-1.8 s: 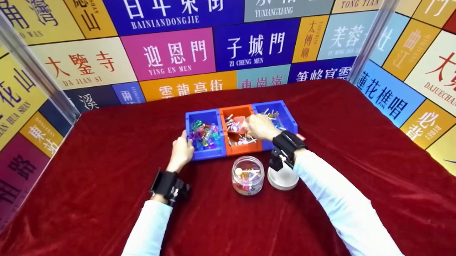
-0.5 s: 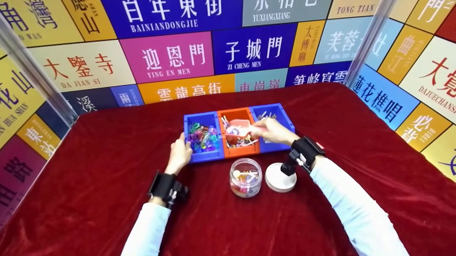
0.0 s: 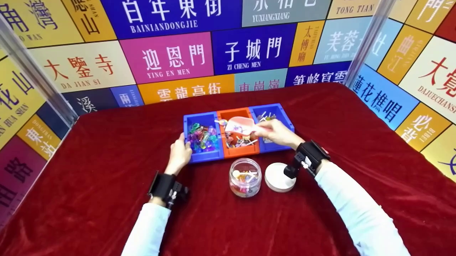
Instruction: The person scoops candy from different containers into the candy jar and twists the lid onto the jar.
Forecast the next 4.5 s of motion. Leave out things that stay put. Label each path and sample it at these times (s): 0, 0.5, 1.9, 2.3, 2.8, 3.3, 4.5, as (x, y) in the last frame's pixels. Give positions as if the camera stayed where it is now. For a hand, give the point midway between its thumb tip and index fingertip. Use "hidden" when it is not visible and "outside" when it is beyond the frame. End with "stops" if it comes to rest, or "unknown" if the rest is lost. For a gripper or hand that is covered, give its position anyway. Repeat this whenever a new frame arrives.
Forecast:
pink plastic scoop: (241, 126) (248, 121) (264, 159) (264, 158) (263, 160) (266, 157) hidden
scoopful of white and purple lollipops: (237, 128) (246, 124) (261, 165) (262, 164) (246, 171) (246, 171) hidden
left hand: (191, 134) (194, 131) (251, 169) (251, 171) (251, 171) (244, 160) (191, 133)
right hand: (257, 130) (267, 127) (287, 156) (283, 156) (286, 159) (285, 155) (284, 126)

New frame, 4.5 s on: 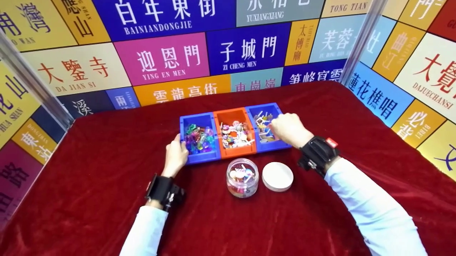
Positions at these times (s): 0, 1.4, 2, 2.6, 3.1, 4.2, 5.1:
pink plastic scoop: hidden (265, 125) (268, 124) (274, 124) (272, 132) (261, 160) (260, 158)
scoopful of yellow lollipops: hidden (261, 128) (264, 127) (270, 126) (269, 134) (261, 166) (239, 173)
left hand: (187, 134) (186, 135) (187, 135) (195, 128) (224, 137) (246, 173) (246, 173)
right hand: (280, 125) (273, 130) (279, 128) (289, 129) (291, 135) (282, 155) (278, 152)

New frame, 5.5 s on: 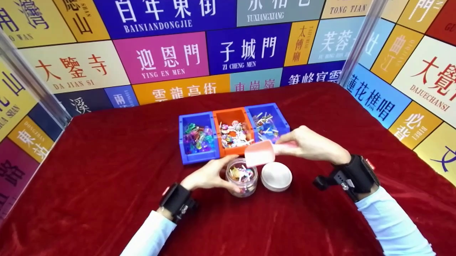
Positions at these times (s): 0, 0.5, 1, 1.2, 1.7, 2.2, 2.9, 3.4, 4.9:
pink plastic scoop: (260, 153) (247, 134) (243, 135) (242, 135) (239, 136) (239, 134) (239, 131) (236, 132) (234, 128)
left hand: (244, 168) (212, 135) (188, 133) (188, 135) stops
right hand: (278, 148) (260, 129) (245, 126) (243, 124) (241, 121) (237, 126) (248, 123) (249, 127) (246, 131)

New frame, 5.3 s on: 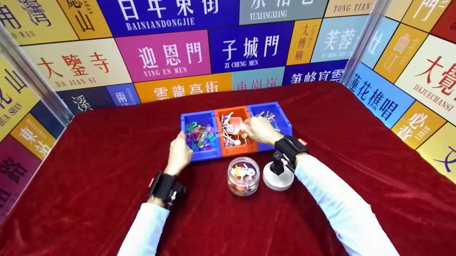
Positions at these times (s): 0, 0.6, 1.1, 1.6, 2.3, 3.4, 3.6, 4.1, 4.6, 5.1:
pink plastic scoop: (235, 125) (233, 126) (234, 125) (235, 121) (244, 120) (258, 158) (260, 159) (261, 160) (260, 161) (261, 158)
scoopful of white and purple lollipops: (229, 127) (227, 125) (228, 126) (230, 123) (238, 121) (249, 164) (250, 166) (252, 168) (246, 170) (243, 171)
left hand: (190, 137) (190, 137) (189, 136) (189, 135) (197, 128) (246, 163) (246, 168) stops
right hand: (248, 127) (242, 127) (246, 127) (249, 125) (260, 125) (279, 153) stops

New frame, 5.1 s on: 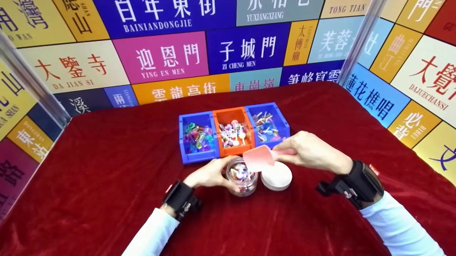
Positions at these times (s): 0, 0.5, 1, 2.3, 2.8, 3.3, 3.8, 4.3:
pink plastic scoop: (259, 158) (252, 146) (211, 136) hidden (197, 133) (198, 134) (200, 131) (203, 126)
left hand: (245, 171) (214, 141) (186, 134) (188, 136) (189, 137) (188, 137) (188, 136) (185, 133)
right hand: (278, 155) (270, 143) (226, 131) (208, 135) (212, 135) (212, 132) (215, 130) (221, 127)

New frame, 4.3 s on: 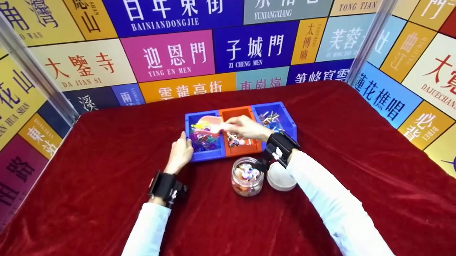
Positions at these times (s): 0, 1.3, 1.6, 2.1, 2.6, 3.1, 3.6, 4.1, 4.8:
pink plastic scoop: (209, 125) (256, 140) (260, 150) (263, 155) (261, 157) (264, 158) (263, 160) (265, 159) (252, 155)
scoopful of yellow and purple candies: (202, 127) (248, 141) (253, 151) (255, 158) (254, 159) (258, 163) (258, 165) (244, 173) (244, 173)
left hand: (192, 132) (237, 140) (248, 155) (252, 168) stops
right hand: (227, 126) (278, 139) (284, 147) (285, 152) (283, 154) (285, 155) (283, 156) (285, 155) (274, 153)

